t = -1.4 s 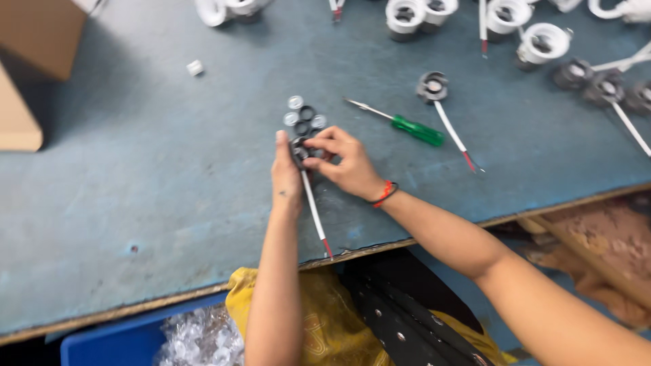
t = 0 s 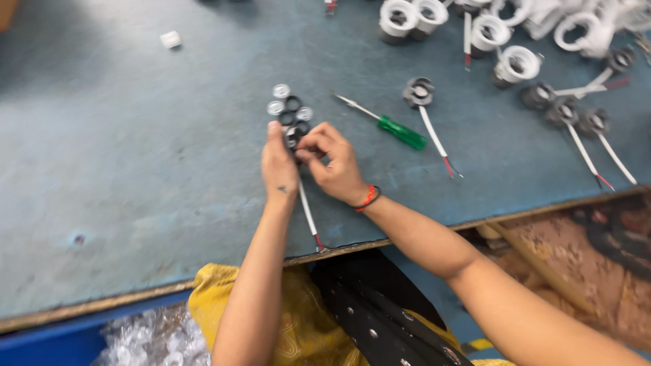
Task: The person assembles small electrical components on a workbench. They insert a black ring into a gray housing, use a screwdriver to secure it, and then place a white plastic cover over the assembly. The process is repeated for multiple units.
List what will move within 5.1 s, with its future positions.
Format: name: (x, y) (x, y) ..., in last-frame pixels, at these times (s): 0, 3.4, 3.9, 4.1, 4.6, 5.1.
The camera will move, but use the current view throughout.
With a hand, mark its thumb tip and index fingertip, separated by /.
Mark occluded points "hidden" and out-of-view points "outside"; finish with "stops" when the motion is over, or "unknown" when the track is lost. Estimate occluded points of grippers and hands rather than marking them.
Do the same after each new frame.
gray LED housing with white wire: (293, 138) (271, 164) (273, 161) (256, 159) (254, 144) (254, 150)
green-handled screwdriver: (384, 123) (384, 123) (384, 123) (384, 123) (361, 152) (319, 188)
left hand: (270, 125)/(297, 144) (246, 149)/(263, 150) (239, 143)/(260, 141) (227, 143)/(255, 141) (226, 125)/(256, 117) (224, 131)/(252, 119)
right hand: (299, 154)/(300, 149) (283, 175)/(274, 153) (292, 160)/(292, 146) (371, 131)/(373, 125) (367, 158)/(358, 155) (319, 195)/(311, 180)

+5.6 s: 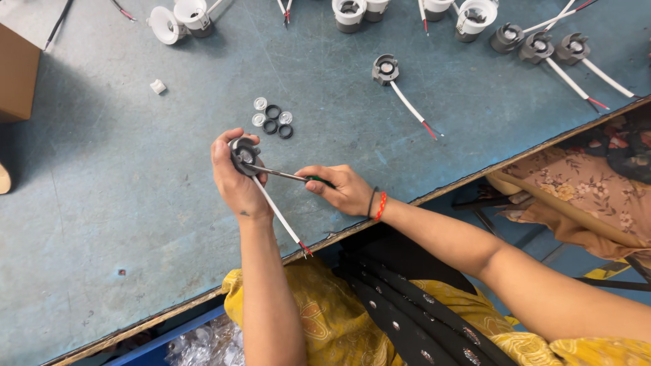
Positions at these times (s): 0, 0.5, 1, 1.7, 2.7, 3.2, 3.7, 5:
gray LED housing with white wire: (245, 156) (224, 180) (226, 179) (274, 162) (284, 159) (382, 104) hidden (481, 66)
green-handled screwdriver: (306, 179) (314, 198) (380, 123) (353, 100) stops
left hand: (214, 142)/(237, 130) (195, 176)/(217, 163) (204, 170)/(223, 160) (248, 150)/(276, 148) (263, 142)/(283, 145) (295, 150)/(316, 135) (254, 145)/(240, 138) (152, 167)/(129, 172)
right hand: (305, 187)/(296, 175) (327, 186)/(308, 212) (362, 144)/(367, 157) (328, 126)/(323, 110) (290, 164)/(287, 147) (375, 130)/(381, 93) (433, 78)/(440, 58) (235, 211)/(239, 206)

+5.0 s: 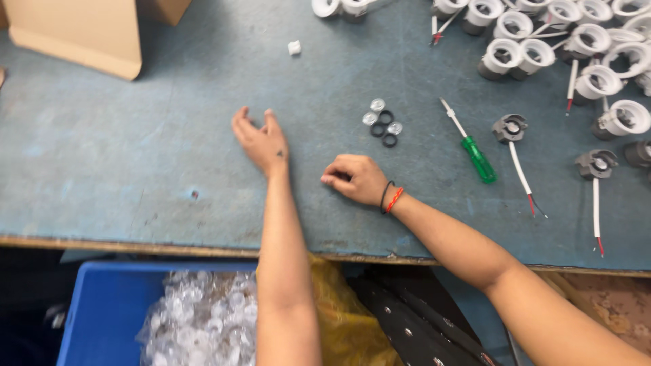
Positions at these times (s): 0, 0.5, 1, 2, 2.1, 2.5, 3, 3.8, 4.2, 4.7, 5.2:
white conical reflector cover: (324, 6) (324, 6) (324, 6) (368, 46) (374, 47) stops
white downlight with gray base and wire: (354, 7) (354, 7) (354, 7) (409, 33) stops
left hand: (269, 113)/(247, 108) (253, 64)/(233, 51) (253, 42)/(235, 36) (249, 84)/(243, 82) (252, 107)/(245, 102) (251, 149)/(240, 140) (269, 203)/(252, 186) (273, 328)/(253, 333) (253, 319)/(225, 333) (249, 273)/(228, 278) unknown
right hand: (324, 180)/(327, 178) (320, 139)/(315, 126) (305, 68)/(312, 37) (374, 60)/(377, 43) (391, 52)/(395, 35) (428, 170)/(425, 168) (429, 163)/(427, 163) (427, 172)/(427, 171) (433, 168)/(435, 165) (423, 177)/(428, 174) (490, 88)/(501, 70)

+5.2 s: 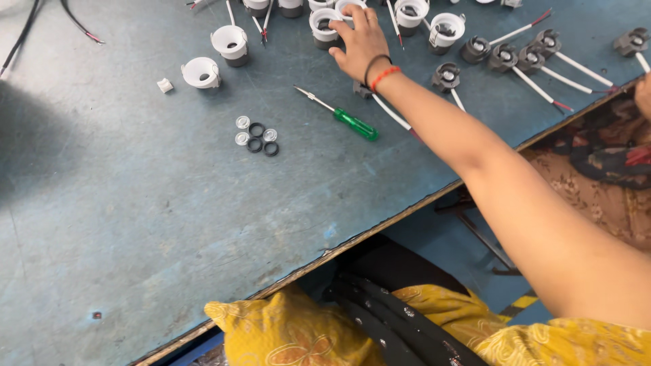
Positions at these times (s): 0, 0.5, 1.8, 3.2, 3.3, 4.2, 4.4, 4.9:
white downlight with gray base and wire: (325, 27) (323, 46) (331, 67) (331, 67) (331, 67) (327, 81) (330, 113) (353, 119)
white reflector in clear plastic bag: hidden hidden (293, 147) (232, 190) (156, 257) hidden hidden hidden
right hand: (334, 53)/(333, 33) (337, 43)/(338, 38) (331, 100)/(331, 77) (323, 151)/(311, 159) (322, 149)/(313, 155) (339, 95)/(341, 88) (352, 102)/(344, 109) (371, 91)/(335, 115)

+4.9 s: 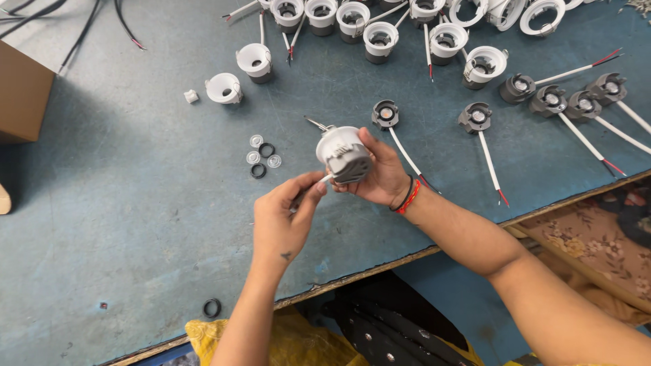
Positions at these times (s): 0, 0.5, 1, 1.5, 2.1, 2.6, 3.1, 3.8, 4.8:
white downlight with gray base and wire: (344, 156) (360, 179) (308, 177) (296, 166) (294, 166) (280, 171) (294, 156) (293, 162) (294, 165)
left hand: (323, 186)/(318, 169) (333, 216)/(339, 215) (304, 176)/(314, 168) (270, 165)/(274, 168) (237, 170)/(274, 158) (242, 165)/(270, 155) (274, 166)/(272, 148) (283, 167)/(275, 158) (289, 169)/(275, 163)
right hand: (365, 130)/(329, 148) (394, 188)/(320, 162) (329, 191)/(307, 156) (315, 164)/(306, 153) (334, 145)/(312, 143) (323, 156)/(307, 147) (326, 149)/(309, 148) (325, 151)/(308, 152) (326, 153)/(311, 154)

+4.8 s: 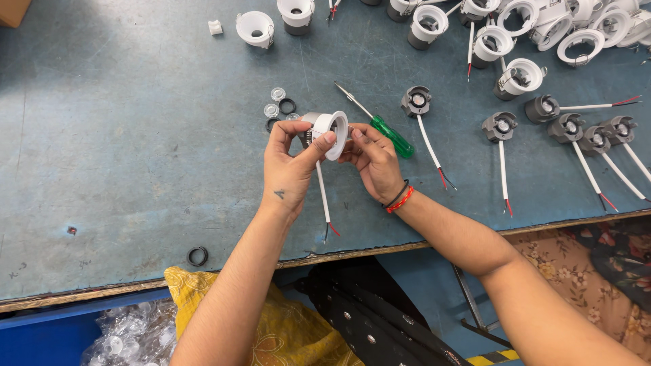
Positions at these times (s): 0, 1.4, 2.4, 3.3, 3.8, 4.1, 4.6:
white downlight with gray base and wire: (325, 135) (318, 135) (318, 137) (317, 145) (314, 158) stops
left hand: (329, 137)/(310, 128) (306, 133)/(304, 118) (270, 119)/(284, 124) (318, 144)/(309, 132) (312, 153)/(306, 132) (313, 152)/(305, 135) (308, 152)/(313, 134)
right hand: (360, 132)/(343, 129) (348, 140)/(341, 136) (357, 136)/(349, 139) (339, 148)/(337, 140) (329, 166)/(333, 143) (330, 165)/(334, 144) (329, 160)/(328, 138)

